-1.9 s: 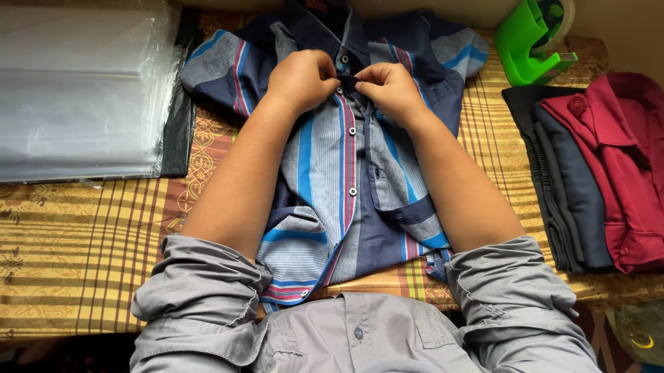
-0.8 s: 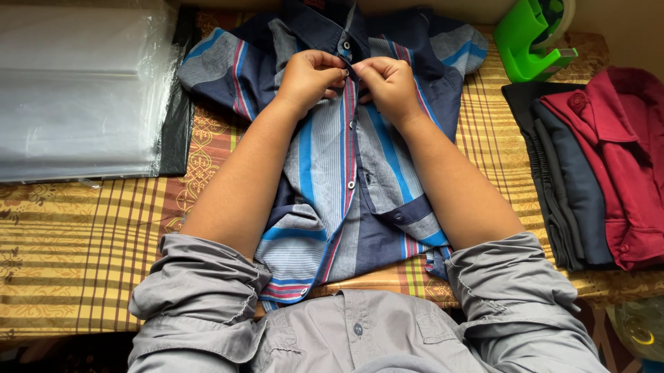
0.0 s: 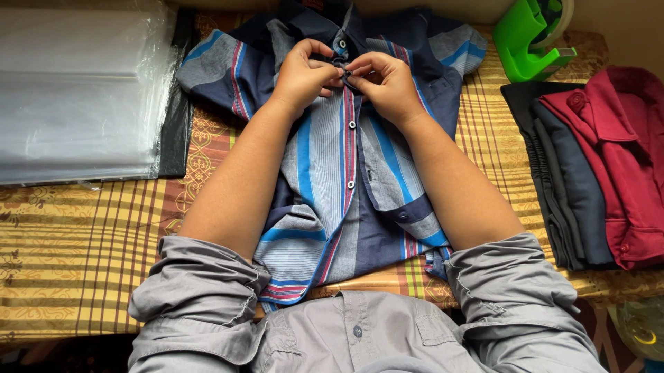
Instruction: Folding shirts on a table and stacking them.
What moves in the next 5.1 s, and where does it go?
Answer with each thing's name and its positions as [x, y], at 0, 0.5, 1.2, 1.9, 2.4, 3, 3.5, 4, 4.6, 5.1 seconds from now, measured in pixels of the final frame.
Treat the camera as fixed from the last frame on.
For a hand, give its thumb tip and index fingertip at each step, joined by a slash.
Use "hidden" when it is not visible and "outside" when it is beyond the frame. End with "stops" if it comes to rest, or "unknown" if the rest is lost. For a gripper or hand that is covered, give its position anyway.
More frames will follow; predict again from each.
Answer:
blue striped button-up shirt: [347, 146] [347, 143] [350, 144] [352, 147] [351, 147] [352, 148] [350, 148] [351, 148] [351, 132] [351, 140]
left hand: [341, 70]/[330, 55] [339, 70]/[346, 66] [356, 122]/[349, 117] [356, 117]/[357, 116] [356, 120]/[348, 109] [350, 122]/[343, 97] [353, 120]/[343, 96] [350, 119]/[356, 119] [342, 82]/[359, 66] [349, 137]/[344, 130]
right hand: [348, 80]/[347, 69] [346, 99]/[368, 100] [361, 121]/[367, 121] [363, 119]/[365, 119] [365, 120]/[359, 120] [354, 128]/[354, 120] [357, 128]/[360, 118] [362, 122]/[365, 116] [368, 125]/[375, 120] [366, 125]/[376, 125]

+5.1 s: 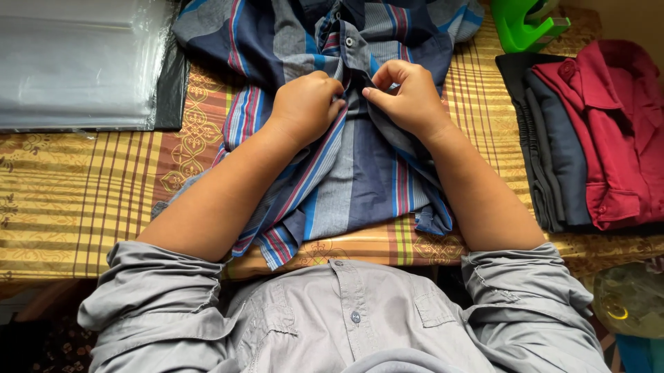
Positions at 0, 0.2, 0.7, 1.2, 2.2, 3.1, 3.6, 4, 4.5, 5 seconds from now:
blue striped button-up shirt: [348, 106] [349, 107] [350, 110] [348, 110] [348, 118] [347, 116] [344, 106] [338, 92] [339, 100] [339, 101]
left hand: [345, 102]/[340, 93] [341, 98]/[346, 97] [355, 100]/[350, 101] [352, 92]/[349, 89] [346, 103]/[343, 85] [350, 104]/[337, 76] [347, 80]/[354, 78] [326, 73]/[358, 46] [314, 110]/[345, 46] [319, 115]/[336, 48]
right hand: [364, 88]/[375, 89] [363, 88]/[374, 90] [358, 94]/[363, 94] [354, 93]/[356, 90] [354, 113]/[355, 100] [355, 106]/[354, 97] [364, 121]/[374, 98] [334, 146]/[306, 135] [368, 178]/[365, 176] [363, 208]/[347, 196]

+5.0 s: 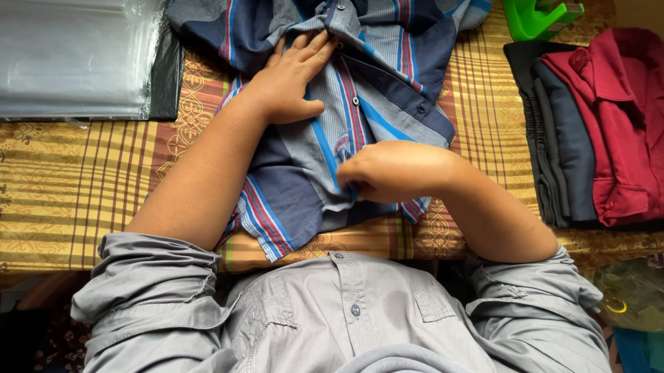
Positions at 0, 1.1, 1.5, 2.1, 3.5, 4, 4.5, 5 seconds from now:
left hand: [320, 108]/[337, 39] [385, 142]/[371, 134] [347, 123]/[341, 34] [311, 126]/[299, 12] [338, 91]/[334, 86] [340, 80]/[338, 83] [338, 76]/[339, 78] [335, 79]/[333, 65]
right hand: [364, 200]/[348, 189] [386, 98]/[398, 80] [399, 135]/[410, 99] [444, 197]/[430, 172] [350, 81]/[347, 77] [347, 79]/[345, 74] [350, 79]/[341, 73] [343, 87]/[344, 77]

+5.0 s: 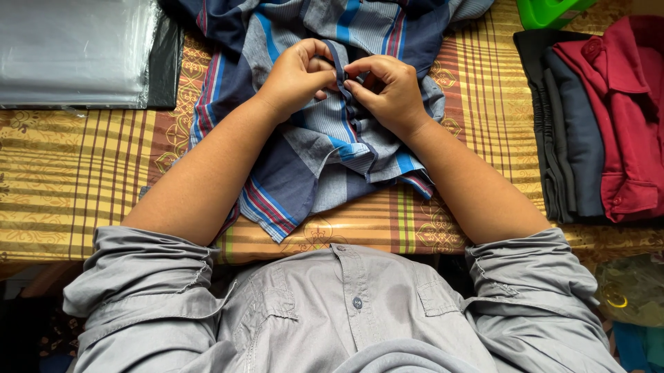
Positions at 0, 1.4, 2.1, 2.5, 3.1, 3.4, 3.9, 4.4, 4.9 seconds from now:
blue striped button-up shirt: [338, 95] [341, 92] [346, 70] [349, 75] [351, 79] [352, 80] [350, 82] [329, 89] [340, 121]
left hand: [337, 75]/[335, 61] [326, 78]/[349, 57] [363, 108]/[360, 108] [364, 104]/[351, 92] [359, 104]/[345, 86] [360, 105]/[346, 86] [356, 107]/[345, 80] [335, 174]/[341, 156] [258, 144]/[248, 100]
right hand: [346, 83]/[347, 73] [350, 123]/[372, 107] [375, 102]/[377, 104] [366, 96]/[369, 97] [362, 102]/[362, 103] [357, 116]/[359, 108] [364, 116]/[363, 106] [385, 180]/[373, 146] [420, 103]/[444, 80]

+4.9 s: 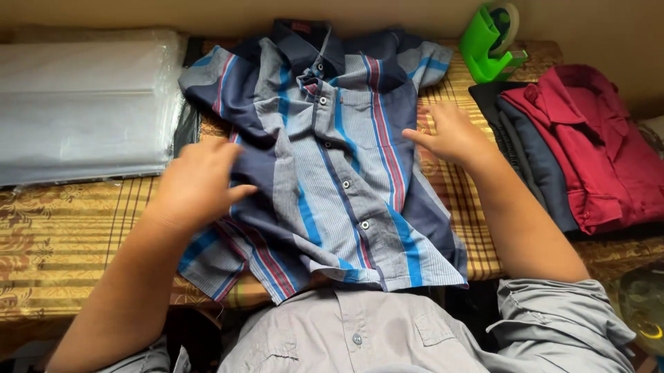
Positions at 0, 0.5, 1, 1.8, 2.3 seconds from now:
blue striped button-up shirt: [327, 166] [330, 163] [336, 230] [337, 149] outside
left hand: [252, 194]/[241, 156] [335, 224]/[337, 204] [336, 162]/[330, 119] [231, 77]/[234, 57] unknown
right hand: [400, 142]/[420, 120] [331, 173]/[336, 117] [384, 269]/[343, 237] [431, 141]/[406, 128] [471, 34]/outside

